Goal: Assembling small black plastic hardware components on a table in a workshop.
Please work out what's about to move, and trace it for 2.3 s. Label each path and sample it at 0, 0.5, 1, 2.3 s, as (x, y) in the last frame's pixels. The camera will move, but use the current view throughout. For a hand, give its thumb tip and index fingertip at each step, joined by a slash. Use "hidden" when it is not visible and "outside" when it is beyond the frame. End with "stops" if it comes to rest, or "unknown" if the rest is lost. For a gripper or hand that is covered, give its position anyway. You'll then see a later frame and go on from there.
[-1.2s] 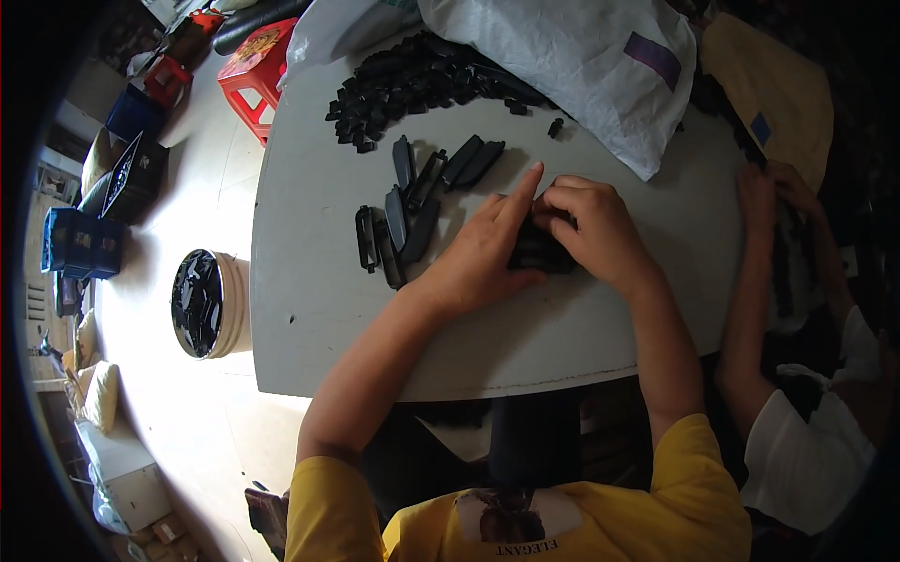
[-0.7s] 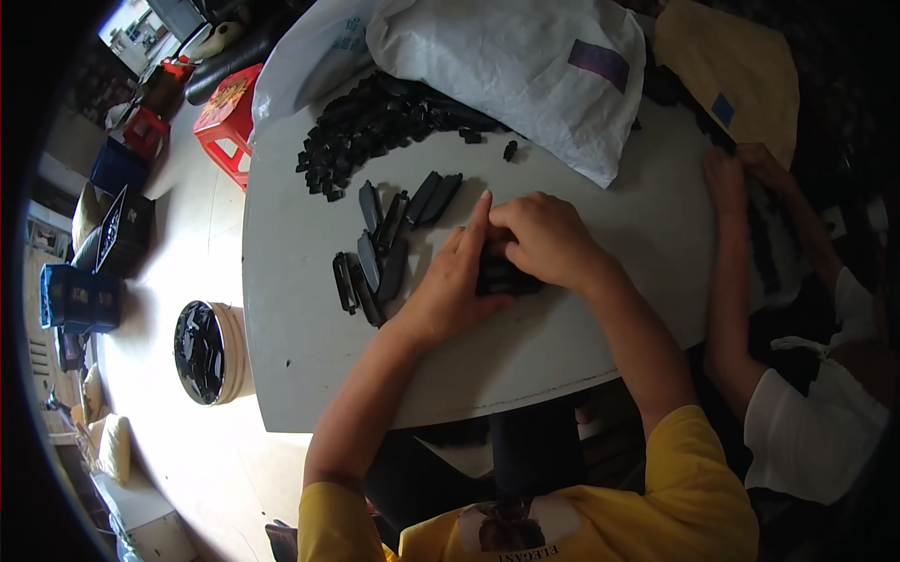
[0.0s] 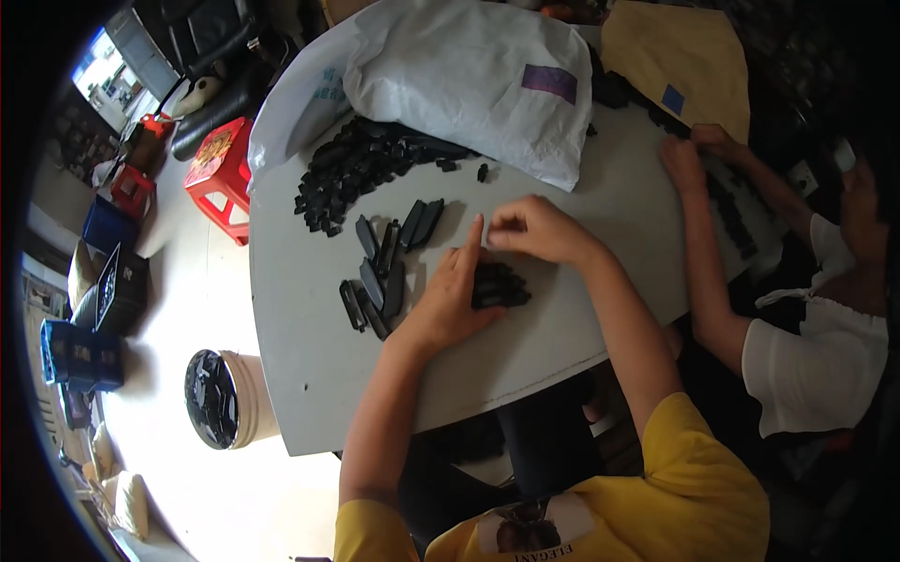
small black plastic clip: (482, 173) hidden hidden (468, 222)
long black plastic shell: (427, 222) (427, 222) (432, 212) (454, 243)
bunch of long black plastic shells: (385, 259) (385, 259) (391, 227) (379, 222)
left hand: (497, 314)/(478, 217) (467, 298)/(464, 233) (415, 227)/(404, 186) (445, 255)/(436, 236)
right hand: (495, 247)/(491, 243) (463, 196)/(464, 186) (473, 197)/(470, 191) (476, 218)/(469, 215)

